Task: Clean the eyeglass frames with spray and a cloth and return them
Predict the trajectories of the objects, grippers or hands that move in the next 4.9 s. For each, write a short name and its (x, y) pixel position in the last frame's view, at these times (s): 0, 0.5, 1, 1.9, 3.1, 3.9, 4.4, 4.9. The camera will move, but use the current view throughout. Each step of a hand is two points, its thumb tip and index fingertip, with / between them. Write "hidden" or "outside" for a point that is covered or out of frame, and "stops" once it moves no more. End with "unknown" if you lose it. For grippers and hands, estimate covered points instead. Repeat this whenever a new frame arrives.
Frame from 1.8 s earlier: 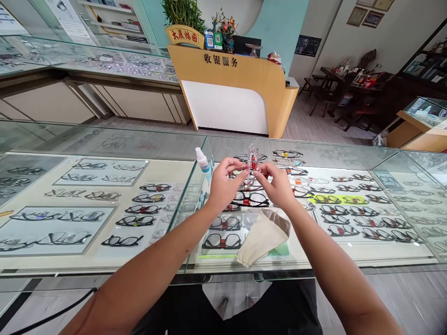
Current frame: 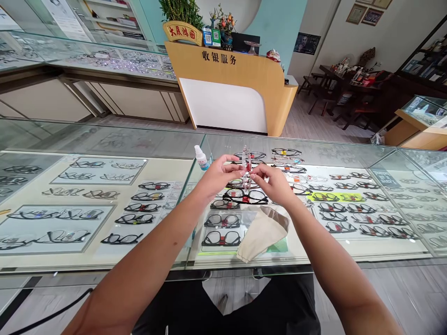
clear pink eyeglasses: (247, 167) (247, 165) (250, 161) (255, 167) (242, 144) (255, 156) (287, 141) (292, 138)
left hand: (249, 173)/(239, 162) (249, 170)/(239, 161) (245, 169)/(234, 158) (254, 173)/(243, 164) (241, 161)/(227, 153) (233, 161)/(230, 157) (184, 139)/(181, 139) (213, 160)/(205, 156)
right hand: (250, 175)/(252, 179) (251, 174)/(252, 178) (276, 157)/(273, 157) (259, 170)/(261, 157) (278, 160)/(281, 154) (250, 171)/(249, 167) (267, 160)/(264, 154) (276, 156)/(270, 150)

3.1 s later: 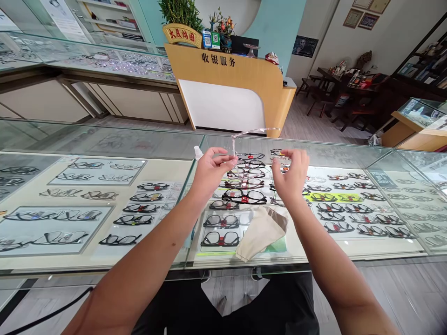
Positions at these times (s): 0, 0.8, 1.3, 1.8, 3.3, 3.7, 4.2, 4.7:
clear pink eyeglasses: (241, 145) (254, 157) (285, 143) (290, 139) (253, 161) (254, 162) (268, 155) (273, 151)
small white and blue spray bottle: (200, 156) (200, 156) (200, 156) (201, 157) (227, 172) (238, 176) (200, 154) (200, 155)
left hand: (240, 162)/(226, 154) (233, 161)/(229, 157) (184, 140)/(181, 140) (213, 161)/(205, 156) (233, 153)/(230, 181) (244, 161)/(236, 187) (211, 160)/(201, 152) (207, 160)/(191, 147)
right hand: (276, 160)/(279, 155) (249, 172)/(248, 168) (266, 161)/(263, 155) (274, 157)/(269, 151) (255, 168)/(241, 170) (259, 164)/(246, 166) (271, 156)/(259, 156) (275, 153)/(262, 154)

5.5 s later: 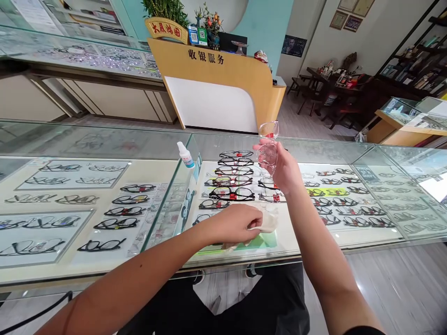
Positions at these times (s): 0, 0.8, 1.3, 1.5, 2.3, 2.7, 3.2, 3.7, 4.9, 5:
clear pink eyeglasses: (268, 146) (260, 149) (255, 154) (256, 154) (262, 150) (261, 152) (256, 155) (263, 151) (241, 167) (241, 167)
beige cleaning cloth: (264, 220) (230, 171) (227, 170) (232, 168) (243, 173) (239, 170) (234, 175) (225, 163) (233, 150) (232, 150)
left hand: (256, 233)/(252, 231) (230, 165)/(232, 160) (232, 161)/(229, 157) (229, 160)/(231, 158) (247, 182)/(245, 181) (242, 175)/(239, 181) (232, 167)/(237, 171) (211, 150)/(211, 165) (230, 171)/(238, 175) (227, 167)/(236, 173)
right hand: (278, 137)/(257, 143) (267, 147)/(253, 149) (265, 151)/(249, 153) (263, 151)/(248, 153) (269, 146)/(254, 148) (268, 146)/(253, 148) (262, 148)/(248, 153) (268, 145)/(255, 148) (242, 165)/(230, 175) (241, 165)/(229, 177)

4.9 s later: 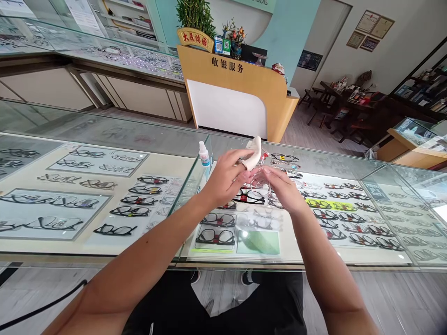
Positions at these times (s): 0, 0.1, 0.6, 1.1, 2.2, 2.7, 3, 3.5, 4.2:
clear pink eyeglasses: (260, 170) (260, 170) (261, 169) (260, 169) (251, 175) (252, 172) (251, 173) (250, 173) (246, 174)
beige cleaning cloth: (252, 154) (251, 153) (253, 153) (255, 155) (240, 160) (244, 157) stops
left hand: (249, 173)/(253, 178) (247, 169)/(252, 175) (252, 172)/(247, 159) (248, 167)/(248, 179) (248, 160)/(251, 167) (248, 163)/(245, 159) (248, 163)/(244, 163) (248, 162)/(239, 163) (248, 161)/(247, 159)
right hand: (262, 168)/(248, 176) (261, 169)/(247, 178) (263, 168)/(249, 175) (261, 168)/(249, 177) (251, 178)/(238, 187) (248, 178)/(239, 187) (248, 177)/(239, 184) (247, 180)/(240, 186) (245, 180)/(234, 184)

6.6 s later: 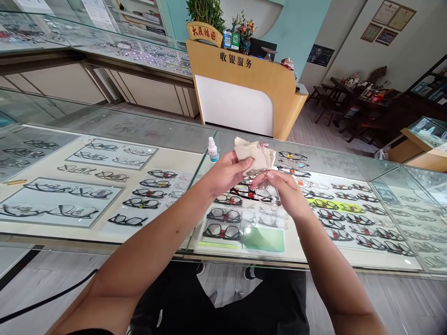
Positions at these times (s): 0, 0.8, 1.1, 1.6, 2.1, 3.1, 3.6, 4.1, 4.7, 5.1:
clear pink eyeglasses: (263, 173) (267, 173) (259, 176) (261, 173) (280, 164) (276, 160) stops
beige cleaning cloth: (254, 155) (258, 156) (250, 157) (254, 159) (248, 154) (263, 176) stops
left hand: (259, 157)/(256, 157) (264, 165)/(264, 153) (261, 157)/(257, 159) (265, 164)/(259, 162) (252, 146)/(254, 149) (274, 170)/(268, 176) (278, 183)/(269, 181) (272, 169)/(271, 173) (271, 170)/(271, 175) (276, 180)/(270, 180)
right hand: (263, 173)/(250, 188) (265, 171)/(252, 186) (257, 176)/(247, 190) (261, 175)/(250, 188) (283, 160)/(265, 169) (274, 167)/(256, 173) (275, 166)/(256, 165) (276, 166)/(255, 171) (275, 166)/(257, 171) (276, 166)/(256, 164)

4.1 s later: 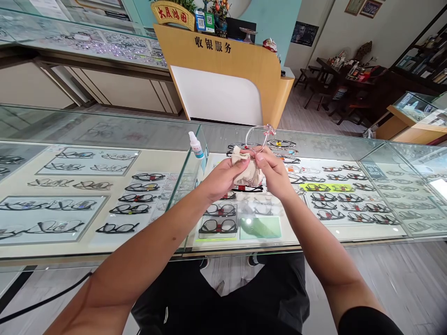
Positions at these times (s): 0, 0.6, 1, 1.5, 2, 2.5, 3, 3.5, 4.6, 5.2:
clear pink eyeglasses: (257, 149) (258, 149) (256, 149) (258, 146) (257, 147) (258, 146) (257, 148) (254, 148) (276, 151) (253, 166)
beige cleaning cloth: (247, 167) (247, 169) (244, 167) (249, 167) (246, 166) (252, 167) (246, 168) (247, 169) (260, 225) (257, 230)
left hand: (253, 158)/(256, 163) (252, 160)/(256, 165) (259, 169)/(255, 171) (255, 163)/(256, 168) (260, 167)/(257, 168) (258, 171)/(257, 167) (250, 156)/(252, 166) (257, 163)/(253, 167) (277, 233)/(272, 217) (261, 185)/(248, 144)
right hand: (257, 155)/(239, 163) (256, 155)/(240, 163) (257, 156)/(239, 156) (262, 151)/(245, 152) (259, 153)/(240, 154) (263, 151)/(246, 153) (258, 156)/(243, 169) (257, 156)/(239, 162) (301, 134)/(264, 158) (277, 167)/(263, 190)

